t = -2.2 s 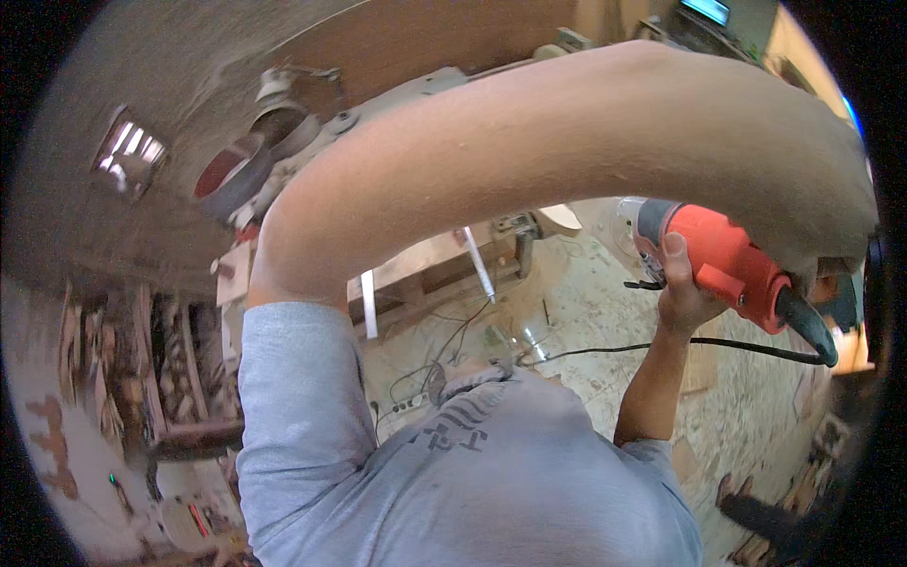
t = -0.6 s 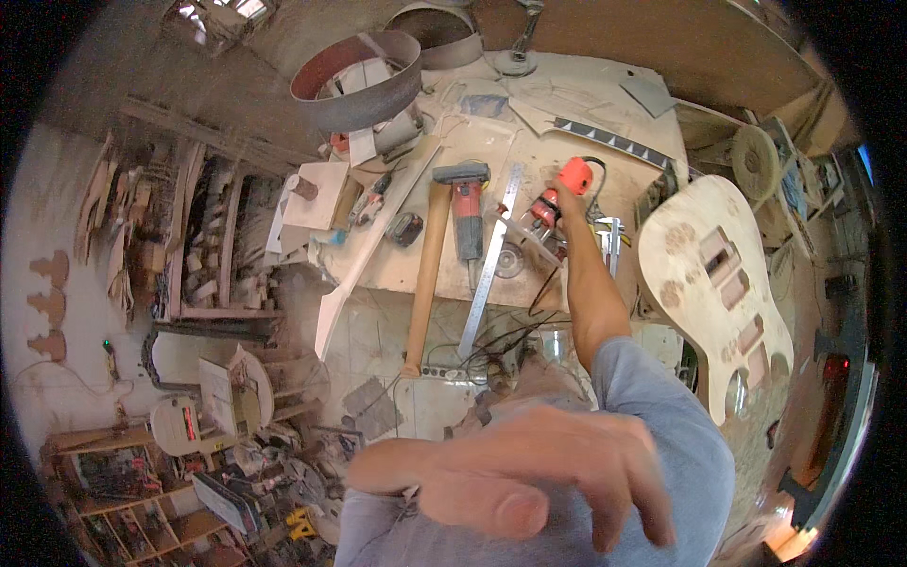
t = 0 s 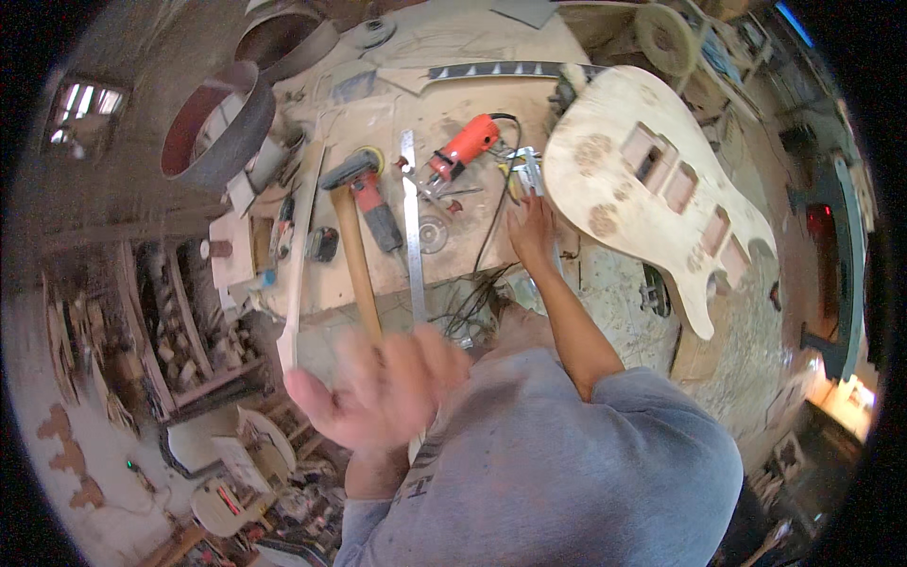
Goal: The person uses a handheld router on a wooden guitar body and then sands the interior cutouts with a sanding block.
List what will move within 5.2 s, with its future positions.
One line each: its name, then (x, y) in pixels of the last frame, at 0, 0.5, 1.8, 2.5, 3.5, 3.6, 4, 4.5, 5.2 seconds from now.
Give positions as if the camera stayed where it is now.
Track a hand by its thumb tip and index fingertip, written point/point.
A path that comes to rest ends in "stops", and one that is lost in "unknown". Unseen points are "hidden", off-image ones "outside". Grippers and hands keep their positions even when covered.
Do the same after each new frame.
red utility knife: hidden (537, 197) (712, 317) (707, 309) (706, 300) (704, 297) (716, 310) stops
wooden guitar body: (655, 181) (655, 181) (636, 177) (641, 182) (643, 176) (643, 177) (643, 176) (634, 170) (632, 167)
left hand: (289, 379)/(368, 409) (363, 382)/(399, 388) (693, 262)/(701, 249) (693, 270)/(698, 259) (692, 269)/(699, 259) (693, 271)/(699, 261) (691, 267)/(697, 257) (687, 261)/(693, 250) (683, 259)/(690, 248)
right hand: (505, 210)/(523, 198) (529, 229)/(534, 210) (702, 336)/(716, 310) (700, 322)/(718, 299) (693, 320)/(708, 302) (691, 320)/(708, 301) (714, 326)/(717, 303) (720, 324)/(702, 318) (701, 340)/(722, 308)

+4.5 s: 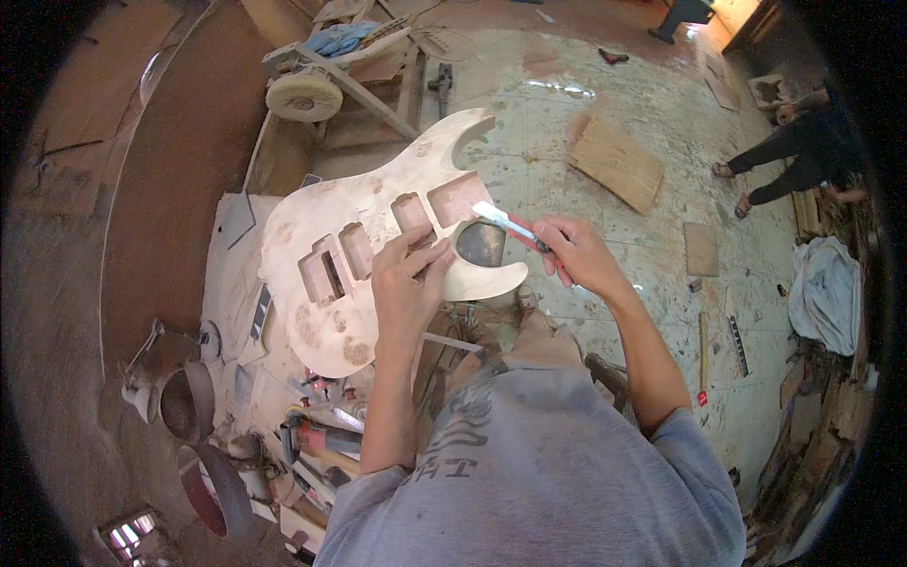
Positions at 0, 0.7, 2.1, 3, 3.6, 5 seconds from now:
red utility knife: (516, 230) (499, 243) (516, 234) (500, 243) (489, 249) (490, 249)
wooden guitar body: (364, 249) (355, 257) (353, 252) (368, 249) (379, 242) (378, 236)
right hand: (538, 228)/(528, 241) (532, 272)/(508, 232) (539, 227)/(510, 224) (524, 273)/(510, 231) (522, 283)/(497, 237) (511, 279)/(497, 238)

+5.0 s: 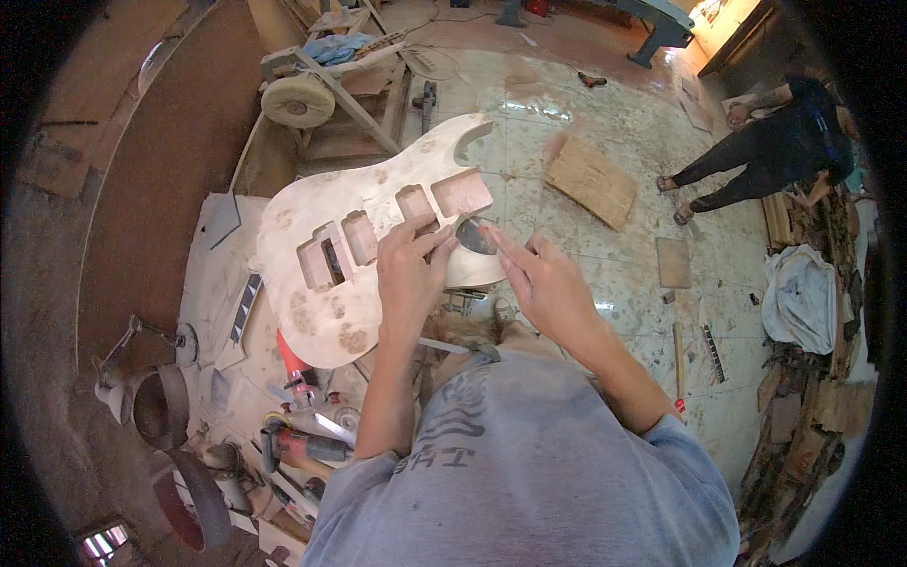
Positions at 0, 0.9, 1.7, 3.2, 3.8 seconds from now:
red utility knife: (489, 238) (500, 238) (527, 203) (522, 172) (570, 186)
wooden guitar body: (364, 241) (367, 239) (376, 234) (359, 228) (361, 219)
left hand: (450, 242)/(445, 229) (447, 232)/(443, 223) (455, 225)/(455, 216) (329, 292)/(299, 296) (447, 263)/(420, 254)
right hand: (509, 266)/(496, 228) (516, 253)/(506, 225) (544, 215)/(529, 201) (513, 188)/(493, 177) (555, 196)/(546, 198)

